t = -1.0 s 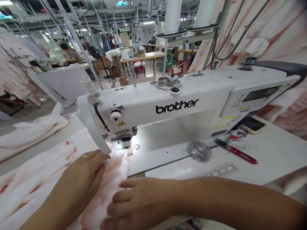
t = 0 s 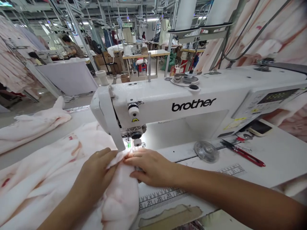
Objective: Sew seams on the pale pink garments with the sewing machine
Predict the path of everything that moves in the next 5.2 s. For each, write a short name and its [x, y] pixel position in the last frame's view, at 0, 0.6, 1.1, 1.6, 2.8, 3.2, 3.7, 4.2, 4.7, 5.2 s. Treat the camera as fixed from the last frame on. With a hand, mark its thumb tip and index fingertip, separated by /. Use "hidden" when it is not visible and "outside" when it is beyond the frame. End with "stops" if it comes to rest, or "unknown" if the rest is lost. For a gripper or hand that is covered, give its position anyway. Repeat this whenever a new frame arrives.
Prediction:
pale pink patterned garment: [62, 171] [67, 170] [64, 168] [71, 166] [62, 170] [53, 180] [23, 212] outside [40, 191] [46, 187]
right hand: [131, 176]/[124, 166] [135, 185]/[136, 186] [138, 171]/[141, 173] [137, 184]/[140, 179] [136, 166]/[130, 152] [137, 159]/[134, 153] outside outside outside [133, 221]/[137, 219]

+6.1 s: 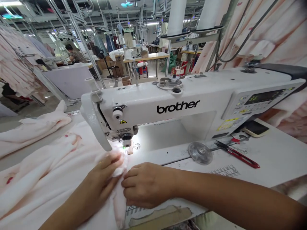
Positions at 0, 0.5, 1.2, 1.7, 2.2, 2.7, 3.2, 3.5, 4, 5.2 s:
pale pink patterned garment: [60, 174] [53, 178] [41, 193] [37, 202] [45, 185] [44, 200] [43, 204] [42, 207] [44, 205] [57, 171]
left hand: [116, 174]/[125, 162] [115, 172]/[127, 163] [106, 198]/[110, 188] outside unknown
right hand: [126, 201]/[135, 195] [126, 173]/[124, 159] [120, 223]/[122, 211] outside outside outside [137, 229]/[125, 213] [135, 227]/[127, 225] outside [129, 218]/[134, 216]

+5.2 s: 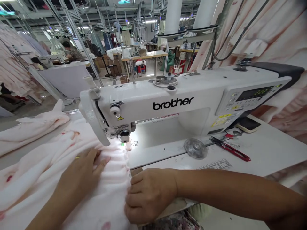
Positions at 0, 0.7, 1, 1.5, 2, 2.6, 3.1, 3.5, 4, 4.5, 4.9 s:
pale pink patterned garment: [58, 167] [65, 167] [59, 167] [60, 162] [60, 160] [53, 166] [53, 167] [62, 164] [61, 161] [62, 160] [63, 159]
left hand: [104, 157]/[98, 161] [118, 167]/[127, 155] [117, 159]/[127, 149] [114, 155]/[122, 151] unknown
right hand: [128, 210]/[133, 208] [131, 203]/[138, 208] [128, 191]/[134, 195] [125, 169]/[129, 174] [125, 162]/[125, 163] [123, 159]/[122, 157] [130, 161]/[127, 161] [131, 167]/[129, 167] [131, 162]/[129, 163] [129, 161]/[130, 161] [131, 160]/[131, 160]

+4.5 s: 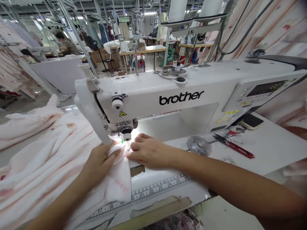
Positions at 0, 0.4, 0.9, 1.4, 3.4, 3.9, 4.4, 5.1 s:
pale pink patterned garment: [58, 160] [59, 159] [59, 161] [53, 163] [50, 163] [45, 162] [44, 164] [45, 166]
left hand: [119, 149]/[118, 154] [118, 155]/[124, 152] [114, 164]/[127, 160] [114, 157]/[125, 151] [117, 161]/[125, 151] [103, 158]/[108, 159] [117, 164]/[113, 152] [116, 172]/[125, 167]
right hand: [130, 159]/[132, 158] [132, 158]/[133, 158] [132, 157]/[133, 158] [131, 157]/[129, 147] [131, 173]/[135, 175] [126, 178]/[129, 169] [122, 161]/[123, 159] [131, 168]/[134, 165]

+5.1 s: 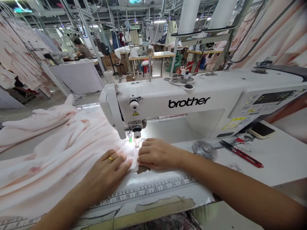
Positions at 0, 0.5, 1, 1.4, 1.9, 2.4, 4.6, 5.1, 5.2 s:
pale pink patterned garment: [67, 155] [68, 155] [72, 155] [71, 150] [66, 148] [67, 147] outside outside outside
left hand: [124, 168]/[133, 164] [125, 169]/[134, 166] [126, 171]/[136, 167] [125, 158]/[134, 155] [124, 153]/[135, 149] [121, 148]/[131, 145] outside unknown
right hand: [138, 166]/[140, 163] [139, 174]/[137, 173] [139, 169]/[136, 163] [137, 162]/[135, 151] [137, 159]/[134, 152] [137, 159]/[134, 150] [26, 227]/[61, 170] outside/[73, 169] outside/[69, 171]

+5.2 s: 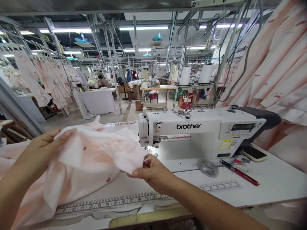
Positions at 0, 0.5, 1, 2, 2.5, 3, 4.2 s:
pale pink patterned garment: [82, 165] [74, 162] [73, 161] [53, 176] [43, 183] [41, 210] [41, 199]
left hand: [77, 133]/[79, 133] [123, 165]/[129, 146] [128, 170]/[129, 169] unknown
right hand: [132, 176]/[126, 158] [126, 186]/[120, 181] [138, 188]/[123, 171] [131, 169]/[126, 155] [108, 183]/[105, 175] [110, 207]/[101, 186] [116, 188]/[111, 163]

